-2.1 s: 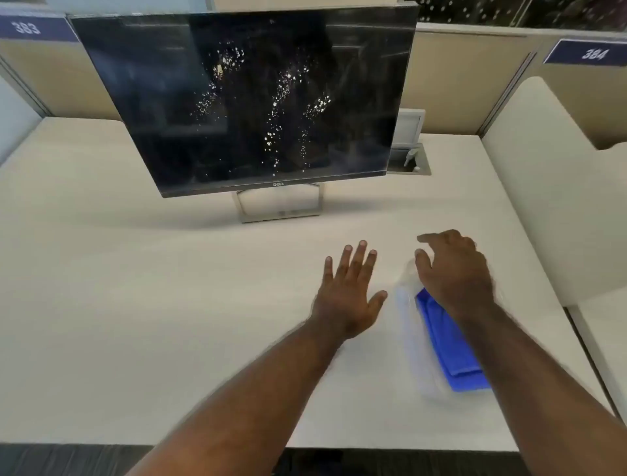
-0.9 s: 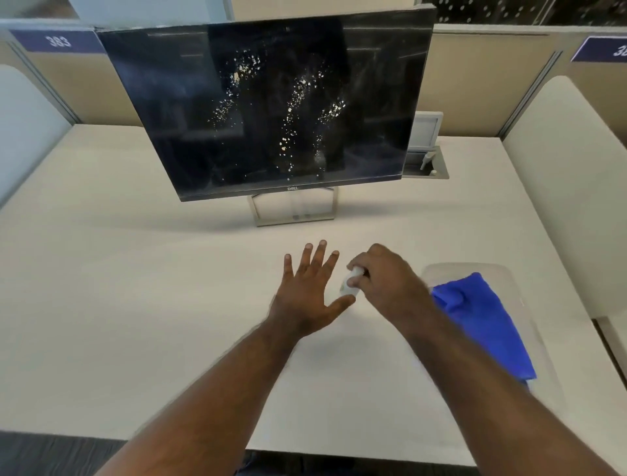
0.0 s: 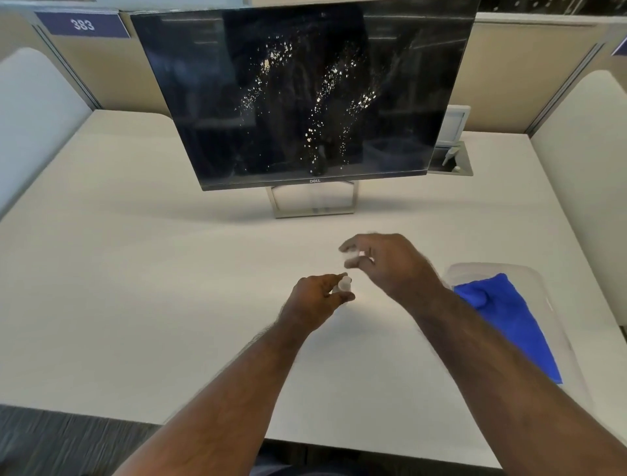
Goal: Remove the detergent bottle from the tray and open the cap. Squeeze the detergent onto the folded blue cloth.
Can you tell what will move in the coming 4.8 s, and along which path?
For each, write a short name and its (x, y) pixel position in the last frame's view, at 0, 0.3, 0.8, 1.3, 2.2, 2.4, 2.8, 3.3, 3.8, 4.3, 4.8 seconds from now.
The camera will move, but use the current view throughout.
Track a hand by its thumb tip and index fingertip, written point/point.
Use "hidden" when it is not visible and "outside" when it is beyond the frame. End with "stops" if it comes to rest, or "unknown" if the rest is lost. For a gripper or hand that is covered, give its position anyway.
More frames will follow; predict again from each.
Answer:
small clear bottle cap: (353, 255) (375, 290) (370, 300) (366, 310) stops
folded blue cloth: (509, 322) (509, 322) (509, 322) (509, 322) (520, 343) (514, 341) (526, 330) (441, 293) (283, 304) (285, 304) (284, 318)
left hand: (352, 294)/(349, 283) (346, 309)/(336, 273) (304, 310)/(292, 278) (381, 245)/(361, 205) (466, 322)/(451, 275) (469, 323)/(455, 275) (476, 296)/(453, 253) (376, 199)/(392, 221) (267, 236)/(283, 264) (265, 274)/(270, 267) (268, 279)/(265, 251)
right hand: (351, 259)/(341, 249) (370, 299)/(365, 287) (359, 311)/(362, 290) (460, 259)/(481, 226) (473, 324)/(478, 286) (483, 322)/(480, 285) (529, 305)/(517, 273) (436, 252)/(417, 192) (284, 301)/(278, 251) (255, 340)/(278, 302) (325, 320)/(342, 302)

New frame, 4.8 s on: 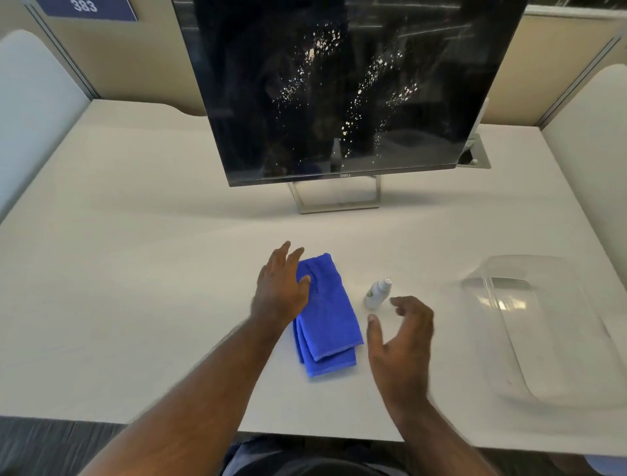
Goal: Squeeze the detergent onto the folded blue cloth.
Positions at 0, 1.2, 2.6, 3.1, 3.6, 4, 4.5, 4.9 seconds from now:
small white spray bottle: (377, 294) (329, 284) (312, 280) (312, 274) (328, 269) (313, 283) (317, 281) (318, 283)
left hand: (304, 277)/(298, 248) (309, 298)/(291, 264) stops
right hand: (375, 317)/(395, 298) (335, 297)/(322, 257) (322, 288)/(309, 262) (319, 279)/(307, 257) (335, 275)/(325, 258) (319, 288)/(310, 274) (323, 287)/(314, 270) (321, 283)/(314, 275)

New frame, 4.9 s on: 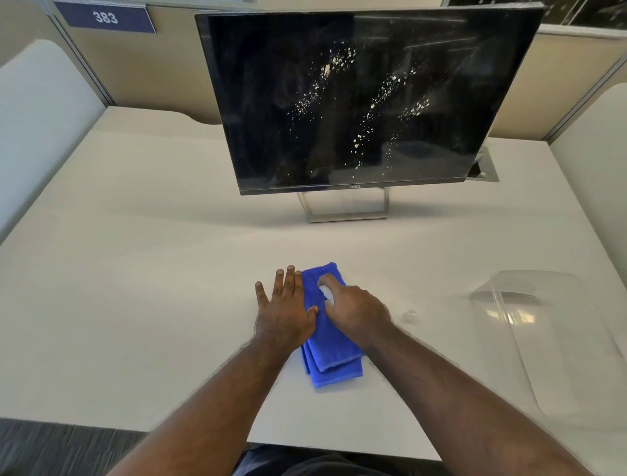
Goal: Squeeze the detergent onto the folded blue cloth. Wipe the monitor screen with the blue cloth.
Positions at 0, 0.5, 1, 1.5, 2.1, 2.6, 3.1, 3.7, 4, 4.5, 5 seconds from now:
small white spray bottle: (327, 293) (447, 280) (448, 298) (444, 295) stops
folded blue cloth: (330, 328) (334, 324) (334, 326) (345, 332) (376, 197) (472, 37) (324, 61) (278, 67) (278, 105) (363, 61) (292, 101)
left hand: (314, 304)/(295, 270) (324, 311)/(305, 264) (323, 313)/(310, 280) (336, 314)/(331, 289) (299, 162)/(288, 132) (223, 52)/(186, 5) (219, 60)/(189, 9) (212, 40)/(196, 1) (218, 35)/outside (238, 47)/outside (240, 42)/outside
right hand: (330, 294)/(323, 286) (430, 282)/(435, 272) (437, 299)/(442, 286) (468, 267)/(476, 246) (386, 188)/(384, 172) (450, 80)/(494, 44) (308, 92)/(324, 40) (263, 100)/(254, 56) (261, 131)/(245, 103) (355, 86)/(373, 41) (280, 124)/(268, 93)

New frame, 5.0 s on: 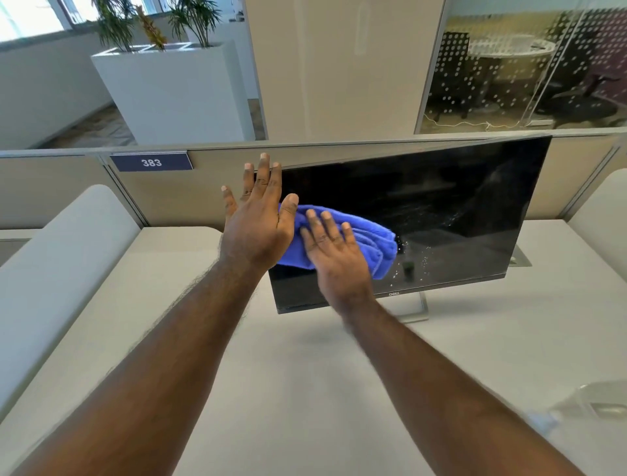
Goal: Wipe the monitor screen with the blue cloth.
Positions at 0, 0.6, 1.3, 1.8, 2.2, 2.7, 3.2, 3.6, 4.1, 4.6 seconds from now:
folded blue cloth: (340, 241) (394, 205) (503, 191) (400, 228) (517, 185) (448, 192) (503, 217) (474, 198) (506, 192) (478, 249)
left hand: (289, 196)/(275, 161) (314, 191)/(297, 159) (346, 184)/(326, 152) (359, 185)/(342, 152) (368, 184)/(348, 151) (391, 181)/(371, 148) stops
right hand: (321, 251)/(308, 225) (374, 223)/(383, 184) (490, 212)/(514, 181) (381, 248)/(371, 213) (510, 207)/(529, 173) (439, 209)/(442, 168) (485, 242)/(506, 204) (452, 213)/(475, 178) (496, 218)/(513, 194) (463, 270)/(475, 232)

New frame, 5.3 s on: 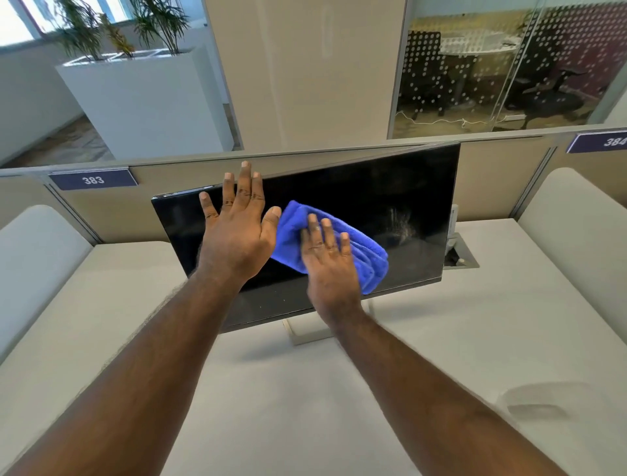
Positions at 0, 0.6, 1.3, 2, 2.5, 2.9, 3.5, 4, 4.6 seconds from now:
folded blue cloth: (330, 247) (413, 251) (275, 254) (268, 224) (271, 316) (332, 303) (391, 261) (304, 259) (402, 221)
left hand: (272, 207)/(255, 171) (211, 220)/(194, 183) (188, 228)/(166, 191) (185, 226)/(164, 191) (186, 227)/(164, 191) (191, 227)/(167, 191) (229, 220)/(207, 184) (252, 214)/(234, 179) (260, 214)/(240, 177)
right hand: (318, 263)/(310, 225) (403, 276)/(422, 246) (258, 272)/(247, 236) (256, 232)/(240, 206) (258, 333)/(238, 310) (335, 323)/(328, 294) (379, 278)/(395, 255) (288, 273)/(274, 242) (393, 238)/(409, 208)

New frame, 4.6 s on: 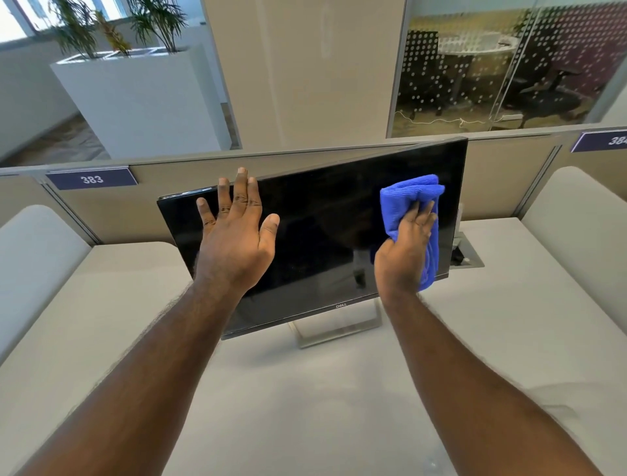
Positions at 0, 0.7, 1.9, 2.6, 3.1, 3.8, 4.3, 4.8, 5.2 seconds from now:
folded blue cloth: (411, 221) (316, 253) (439, 184) (414, 269) (391, 285) (392, 239) (428, 223) (423, 240) (399, 209)
left hand: (270, 214)/(249, 175) (272, 208)/(256, 174) (315, 202)/(296, 166) (321, 204)/(301, 166) (320, 204)/(303, 165) (322, 205)/(304, 164) stops
right hand: (402, 238)/(419, 207) (289, 265)/(274, 238) (444, 212)/(454, 177) (411, 293)/(419, 261) (387, 302)/(389, 271) (381, 259)/(391, 225) (418, 240)/(439, 214) (414, 264)/(431, 237) (400, 229)/(411, 197)

